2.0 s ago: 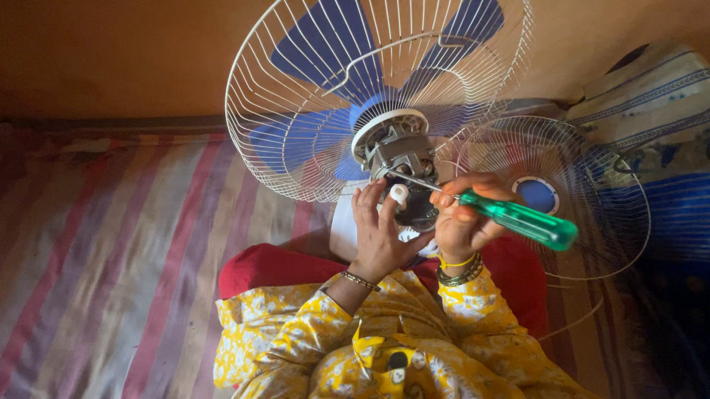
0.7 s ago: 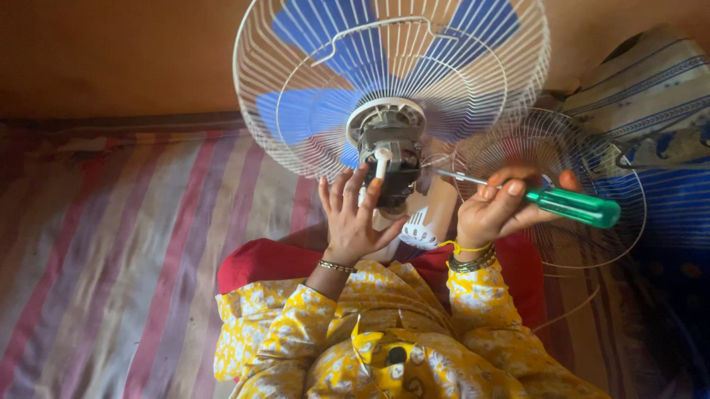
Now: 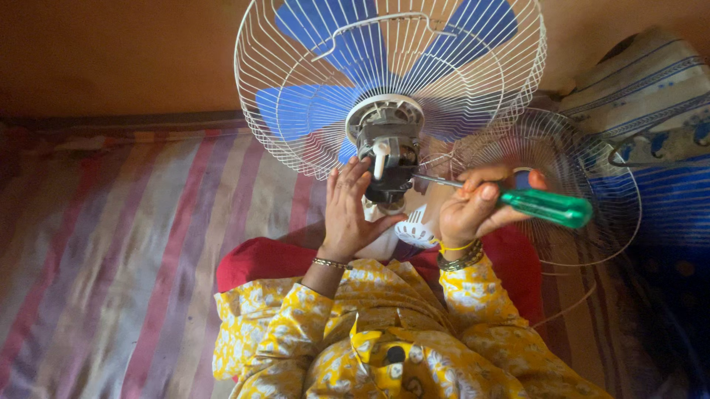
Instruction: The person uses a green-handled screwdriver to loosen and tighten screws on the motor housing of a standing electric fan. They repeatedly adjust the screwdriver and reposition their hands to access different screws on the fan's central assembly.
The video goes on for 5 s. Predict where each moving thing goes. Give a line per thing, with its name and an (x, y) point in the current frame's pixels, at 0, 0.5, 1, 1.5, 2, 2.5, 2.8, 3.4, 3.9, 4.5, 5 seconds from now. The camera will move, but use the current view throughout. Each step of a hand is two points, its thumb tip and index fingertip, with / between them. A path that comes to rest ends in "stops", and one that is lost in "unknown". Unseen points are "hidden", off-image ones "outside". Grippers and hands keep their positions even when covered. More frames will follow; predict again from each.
green-handled screwdriver: (516, 198) (512, 200) (527, 200) (531, 198) (431, 71) (444, 81) (440, 94) (439, 92) (424, 85) (412, 94) (440, 99)
white electric fan with blue blades: (386, 103) (391, 101) (399, 102) (394, 102) (393, 104) (394, 105) (396, 102) (394, 103) (398, 105) stops
left hand: (404, 219)/(369, 174) (399, 215)/(368, 173) (394, 220)/(372, 174) (395, 223)/(385, 179) (399, 217)/(358, 184) (395, 212)/(389, 185) (395, 210)/(386, 180) (395, 210)/(387, 181) (399, 213)/(389, 182) stops
right hand: (493, 187)/(537, 173) (487, 184)/(533, 174) (507, 183)/(550, 175) (512, 185)/(557, 168) (415, 76)/(422, 37) (423, 101)/(437, 51) (407, 134)/(406, 118) (407, 161)/(401, 145) (407, 162)/(399, 154) (404, 154)/(396, 160) (409, 136)/(404, 125)

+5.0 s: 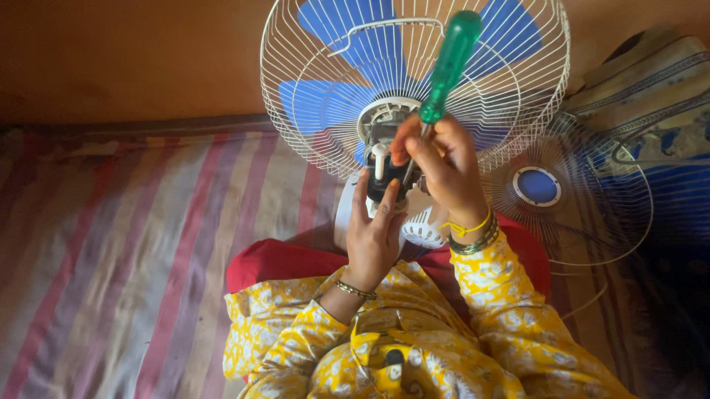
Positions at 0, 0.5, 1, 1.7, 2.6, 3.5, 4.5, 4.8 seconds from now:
green-handled screwdriver: (438, 98) (402, 111) (462, 108) (445, 96) (434, 99) (433, 102) (415, 107) (415, 105)
right hand: (408, 135)/(404, 124) (403, 139)/(422, 72) (481, 89)/(460, 51) (483, 57)/(436, 64) (484, 28)/(434, 69) (465, 38)/(442, 37) (415, 43)/(414, 24) (440, 34)/(417, 36)

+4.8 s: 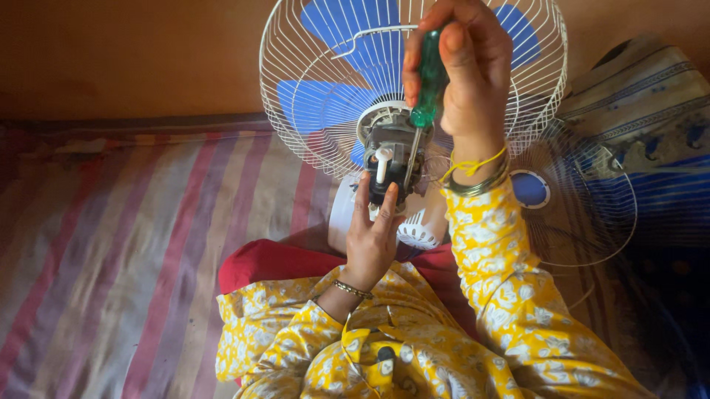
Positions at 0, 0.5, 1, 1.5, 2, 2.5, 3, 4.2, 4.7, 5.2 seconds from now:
right hand: (454, 33)/(429, 35) (447, 17)/(426, 32) (474, 29)/(440, 40) (462, 36)/(443, 32) (427, 48)/(434, 27) (453, 48)/(444, 18) (450, 53)/(455, 11) (413, 65)/(446, 14) (429, 54)/(451, 9) (419, 60)/(440, 7)

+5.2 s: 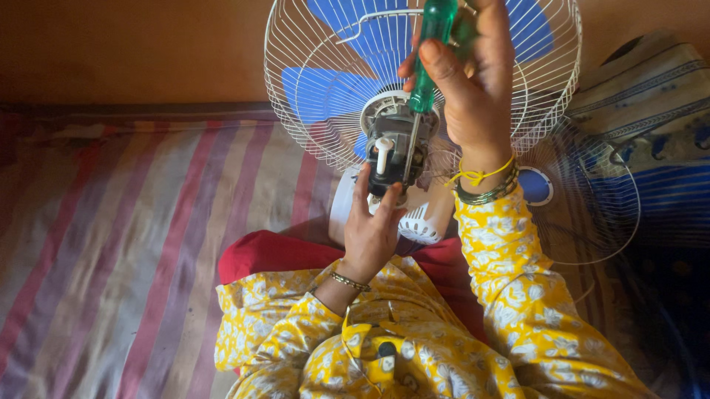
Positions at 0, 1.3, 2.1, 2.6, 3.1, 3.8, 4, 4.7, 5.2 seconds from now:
left hand: (403, 210)/(398, 183) (400, 209)/(402, 185) (403, 209)/(402, 186) (402, 209)/(402, 184) (401, 208)/(403, 184) (402, 209)/(404, 186) (402, 209)/(404, 185) (403, 209)/(406, 186) (403, 212)/(382, 173)
right hand: (426, 47)/outside (424, 55)/outside (429, 47)/outside (423, 65)/(440, 12) (416, 68)/(435, 20) (428, 58)/(440, 17) (432, 55)/(438, 20) (444, 54)/(439, 19) (413, 68)/(428, 36)

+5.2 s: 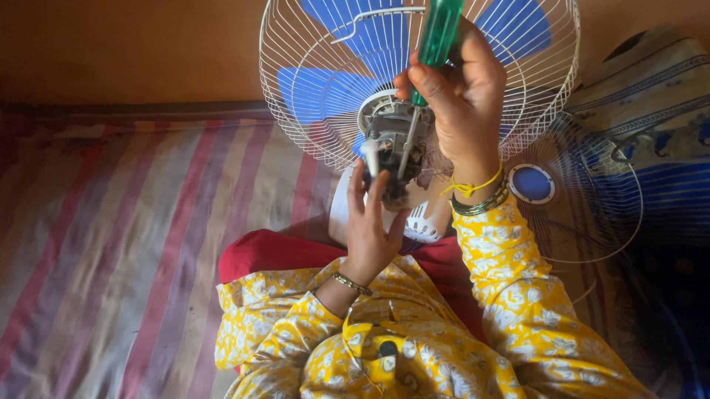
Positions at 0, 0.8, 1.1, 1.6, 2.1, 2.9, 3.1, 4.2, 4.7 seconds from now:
green-handled screwdriver: (423, 86) (431, 95) (432, 97) (433, 104) (411, 111) (384, 128) (394, 139) (412, 160) (383, 150)
left hand: (404, 212)/(382, 174) (405, 195)/(383, 169) (406, 190)/(387, 162) (409, 206)/(364, 182) (365, 205)/(333, 186) (390, 175)/(387, 164) (388, 174)/(382, 161) (392, 181)/(394, 168) (381, 178)/(380, 176)
right hand: (413, 69)/(427, 37) (426, 79)/(440, 41) (428, 83)/(445, 41) (427, 98)/(447, 49) (396, 121)/(407, 82) (383, 149)/(386, 102) (375, 168)/(379, 128) (392, 170)/(406, 141) (382, 171)/(388, 143)

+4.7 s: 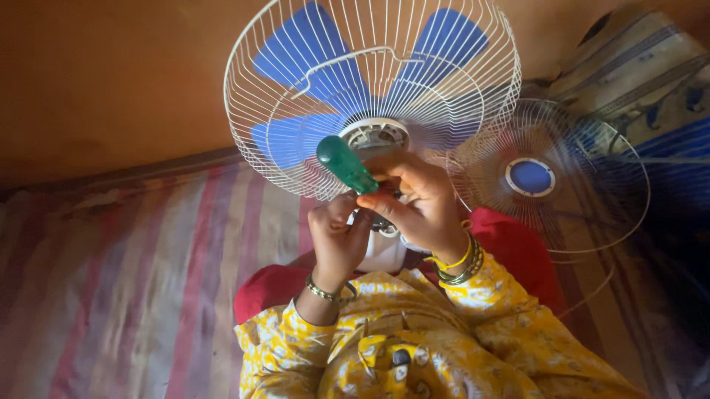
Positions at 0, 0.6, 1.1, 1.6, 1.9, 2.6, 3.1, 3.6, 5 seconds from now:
green-handled screwdriver: (361, 180) (364, 174) (364, 171) (358, 169) (360, 170) (359, 169) (358, 166) (349, 166) (347, 164)
left hand: (370, 202)/(368, 201) (372, 199)/(368, 190) (369, 200)/(368, 191) (368, 198)/(366, 190) (367, 200)/(364, 194) (367, 200)/(363, 185) stops
right hand: (363, 199)/(363, 173) (362, 195)/(362, 162) (364, 191)/(361, 161) (361, 192)/(358, 162) (357, 193)/(357, 169) (358, 193)/(359, 172) (356, 191)/(354, 170) (353, 187)/(350, 165) (352, 186)/(347, 164)

